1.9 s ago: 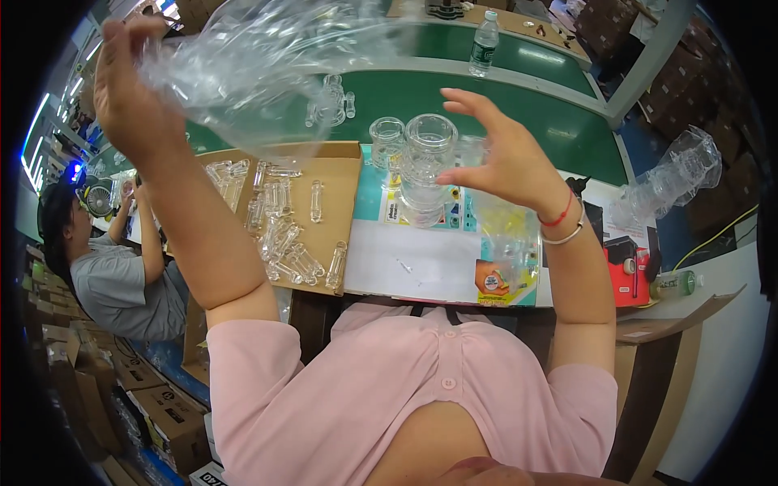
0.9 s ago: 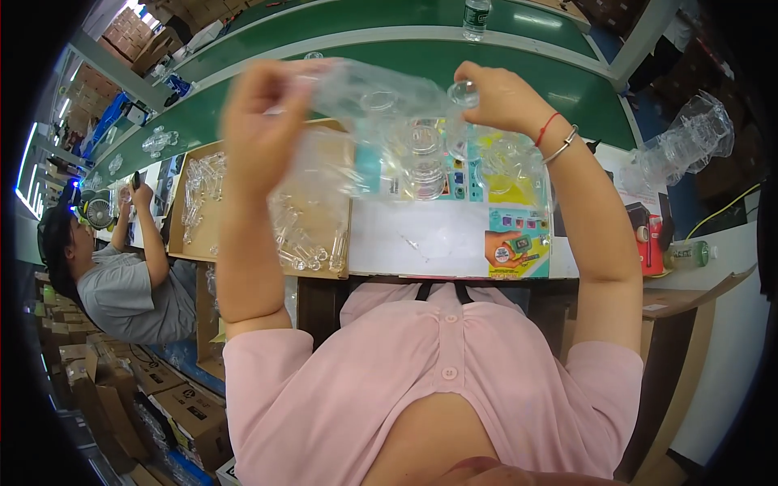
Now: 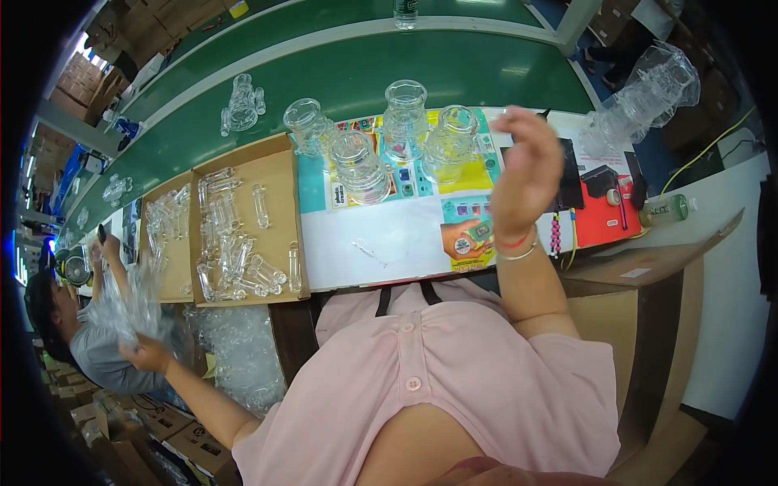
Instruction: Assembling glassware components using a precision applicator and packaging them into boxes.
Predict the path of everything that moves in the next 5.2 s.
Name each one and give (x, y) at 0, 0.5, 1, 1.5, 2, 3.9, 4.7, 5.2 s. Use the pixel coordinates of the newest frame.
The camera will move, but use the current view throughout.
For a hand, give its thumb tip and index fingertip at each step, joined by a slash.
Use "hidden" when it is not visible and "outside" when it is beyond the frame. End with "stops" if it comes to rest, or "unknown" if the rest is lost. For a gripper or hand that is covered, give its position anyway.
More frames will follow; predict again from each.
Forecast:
clear plastic bag: (125, 304) (243, 335) (243, 335) hidden hidden hidden hidden hidden
large clear glass body: (451, 142) (451, 142) (451, 142) (454, 141) (402, 161) (381, 255) (352, 262) (396, 224)
small glass tube piece: hidden (491, 143) (504, 128) (532, 165) (530, 184) hidden (421, 248) (411, 241)
left hand: (131, 332)/(124, 337) (241, 344)/(239, 336) (241, 262)/(242, 244) (460, 177)/(429, 147) (385, 232)/(381, 167) (397, 321)/(380, 236) (387, 330)/(351, 240) (402, 285)/(376, 217)
right hand: (525, 145)/(514, 126) (489, 146)/(498, 136) (492, 138)/(503, 138) (552, 162)/(522, 148) (554, 176)/(524, 151) (403, 253)/(396, 217) (403, 245)/(392, 224) (418, 256)/(436, 187)

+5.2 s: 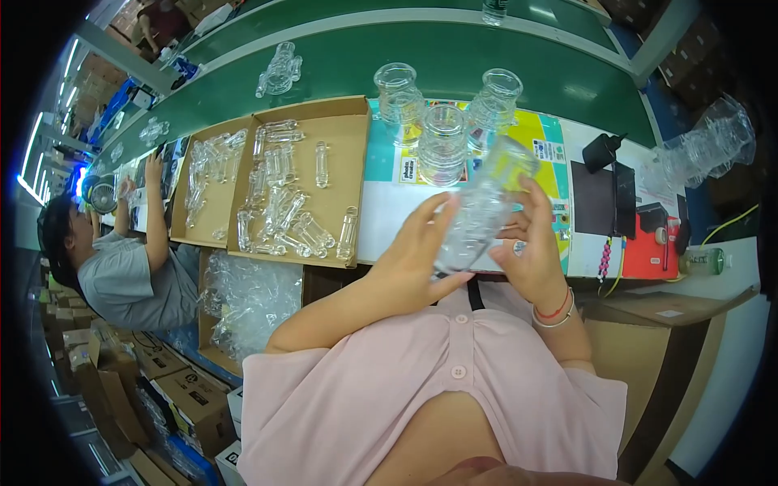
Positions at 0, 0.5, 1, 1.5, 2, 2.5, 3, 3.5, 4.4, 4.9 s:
large clear glass body: (483, 209) (497, 216) (496, 205) stops
small glass tube piece: (482, 231) (468, 227) (461, 227) stops
small glass tube piece: hidden hidden hidden (204, 158) (361, 186) (449, 196) (470, 211) (441, 226) (373, 241) (336, 250)
small glass tube piece: (322, 164) (322, 164) (322, 164) (322, 164) (322, 164) (322, 164) (322, 164) (322, 164) (322, 158) (386, 195)
black glue applicator bottle: (601, 151) (601, 151) (601, 151) (601, 151) (602, 147) (587, 176) (581, 212) (600, 202) (596, 191) (601, 202)
left hand: (462, 275)/(455, 199) (454, 270)/(468, 233) (229, 175)/(222, 175) (202, 166)/(199, 162) (342, 212)/(330, 181) (427, 225)/(416, 187) (448, 247)/(437, 213) (431, 244)/(423, 216) (320, 171)/(304, 163) (369, 218)/(353, 185)
right hand: (492, 248)/(518, 182) (526, 197)/(525, 184) (623, 187)/(632, 179) (624, 188)/(639, 189) (591, 145)/(600, 146) (629, 198)/(609, 147) (630, 207)/(602, 161) (642, 193)/(621, 158) (628, 176)/(606, 159) (630, 187)/(606, 167)

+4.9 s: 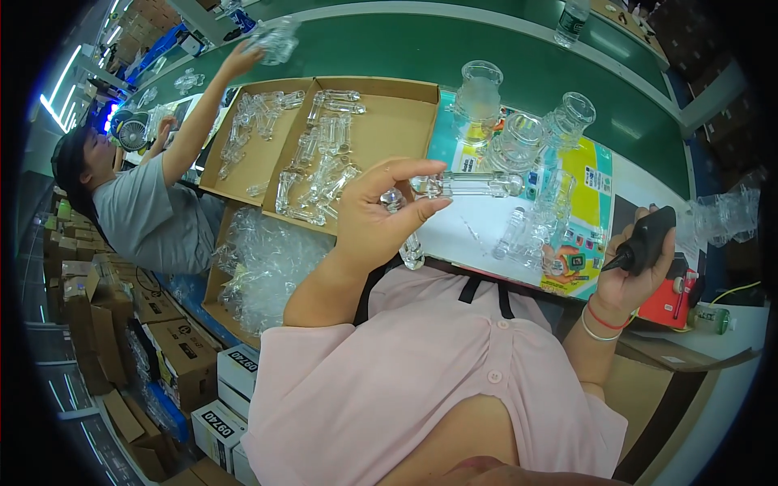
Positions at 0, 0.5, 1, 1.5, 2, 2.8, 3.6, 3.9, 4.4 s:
small glass tube piece: (404, 228) (435, 221) (458, 215) (549, 229) (557, 222) (551, 227) (524, 245) (528, 252) (534, 255)
small glass tube piece: (468, 185) (382, 126) (392, 120) stops
black glue applicator bottle: (647, 239) (644, 240) (642, 238) (654, 259) (644, 288) (643, 277) (629, 342) (609, 353) (617, 348)
left hand: (444, 204)/(438, 167) (384, 142)/(371, 121) (437, 189)/(443, 188) (529, 252)/(523, 221) (531, 259)/(520, 233) (521, 256)/(520, 242) (527, 270)/(532, 231) (531, 285)/(527, 231) (525, 275)/(521, 237)
right hand: (672, 232)/(655, 209) (670, 229)/(656, 208) (667, 230)/(657, 212) (683, 270)/(671, 225) (669, 309)/(663, 251) (665, 286)/(669, 239) (616, 376)/(678, 339) (572, 379)/(647, 375) (589, 383)/(656, 360)

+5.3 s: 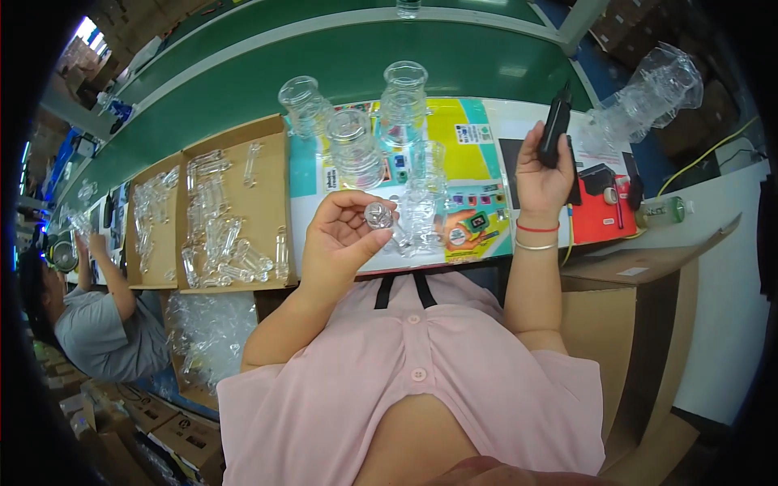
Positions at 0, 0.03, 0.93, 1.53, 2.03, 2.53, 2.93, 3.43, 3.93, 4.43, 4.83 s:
large clear glass body: (425, 197) (425, 197) (425, 197) (431, 196) (430, 205) (416, 206) (400, 212) (416, 347) (360, 237) (323, 235) (312, 257)
small glass tube piece: hidden hidden hidden hidden (384, 237) (369, 250) (343, 246) (334, 342) (311, 299) (285, 289) (294, 300)
small glass tube piece: (387, 226) (389, 223) (407, 223) (472, 223) (504, 246) (488, 248) (462, 258) (438, 272) (411, 288) (397, 244) (384, 235)
black glue applicator bottle: (554, 129) (555, 132) (526, 141) stops
left hand: (388, 234)/(373, 200) (390, 233)/(376, 199) (404, 207)/(406, 207) (422, 213)/(409, 188) (428, 280)/(403, 176) (427, 292)/(389, 182) (399, 281)/(369, 183) (393, 353)/(398, 286) (372, 309)/(350, 215) (358, 319)/(313, 209) (350, 304)/(312, 225)
right hand: (569, 138)/(554, 123) (563, 137)/(549, 124) (535, 185)/(550, 157) (494, 199)/(482, 191) (539, 232)/(512, 200) (499, 251)/(500, 210) (478, 260)/(478, 219) (470, 328)/(399, 279) (409, 175)/(371, 194) (420, 240)/(393, 214) (404, 240)/(384, 225)

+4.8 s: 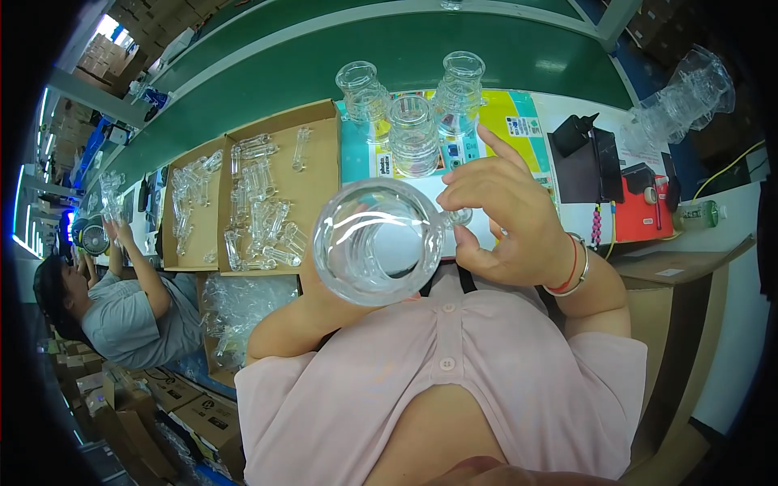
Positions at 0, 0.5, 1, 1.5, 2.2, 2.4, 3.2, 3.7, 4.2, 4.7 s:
large clear glass body: (377, 241) (439, 297) (462, 354) (435, 326) (301, 50) (282, 63) (269, 79) stops
small glass tube piece: (369, 283) (380, 295) (381, 306) (382, 314) (281, 80) (276, 83) (254, 97) stops
small glass tube piece: (461, 217) hidden hidden hidden (323, 59) (305, 61) (289, 71) stops
small glass tube piece: hidden hidden hidden hidden hidden hidden (200, 186) (336, 190) (393, 205) (393, 233)
black glue applicator bottle: (571, 135) (571, 135) (571, 135) (571, 135) (571, 135) (571, 135) (585, 135) (589, 140) (564, 143) (538, 160)
left hand: (408, 289)/(374, 209) (422, 312)/(418, 262) (442, 365)/(476, 324) (420, 339)/(430, 269) (320, 59)/(299, 46) (318, 80)/(305, 57) (209, 193)/(201, 188) (318, 189)/(314, 163) (392, 193)/(403, 168) (394, 227)/(391, 207)
right hand: (469, 225)/(453, 209) (481, 274)/(424, 241) (521, 367)/(445, 345) (501, 265)/(428, 244) (608, 171)/(617, 162) (591, 149)/(610, 149) (577, 128)/(588, 128) (573, 146)/(584, 126) (548, 163)/(553, 129) (539, 180)/(551, 154)

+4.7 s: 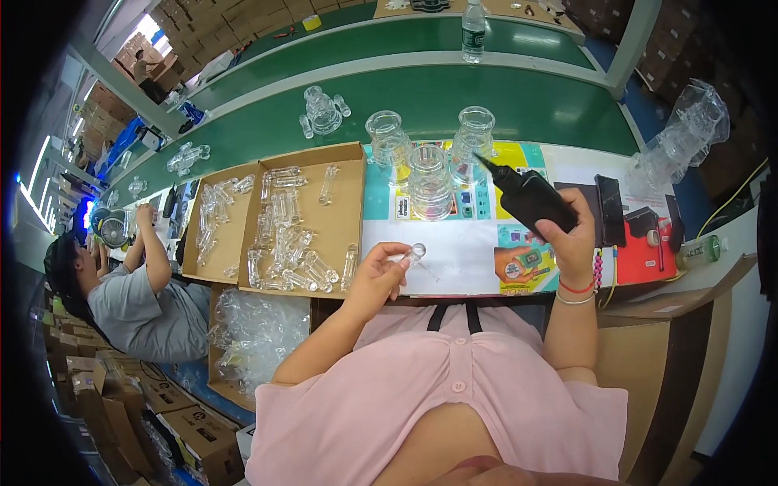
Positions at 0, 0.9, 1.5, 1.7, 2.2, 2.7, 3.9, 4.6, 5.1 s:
small glass tube piece: (406, 267) (443, 236) (448, 240) (446, 239) (446, 238) (445, 241) (443, 276) (447, 265) (446, 263)
black glue applicator bottle: (535, 203) (528, 198) (464, 254) (461, 260) (479, 265) (489, 261) (516, 343) (515, 328) (507, 290)
left hand: (407, 262)/(406, 244) (438, 261)/(420, 236) (441, 272)/(417, 245) (441, 274)/(416, 247) (442, 275)/(417, 249) (438, 277)/(420, 250) (444, 294)/(442, 246) (443, 285)/(437, 242) (444, 280)/(437, 245)
right hand: (538, 223)/(551, 199) (602, 167)/(571, 148) (558, 241)/(555, 191) (554, 250)/(554, 198) (545, 268)/(551, 210) (550, 256)/(553, 206) (509, 389)/(557, 337) (511, 382)/(556, 325) (543, 323)/(572, 251)

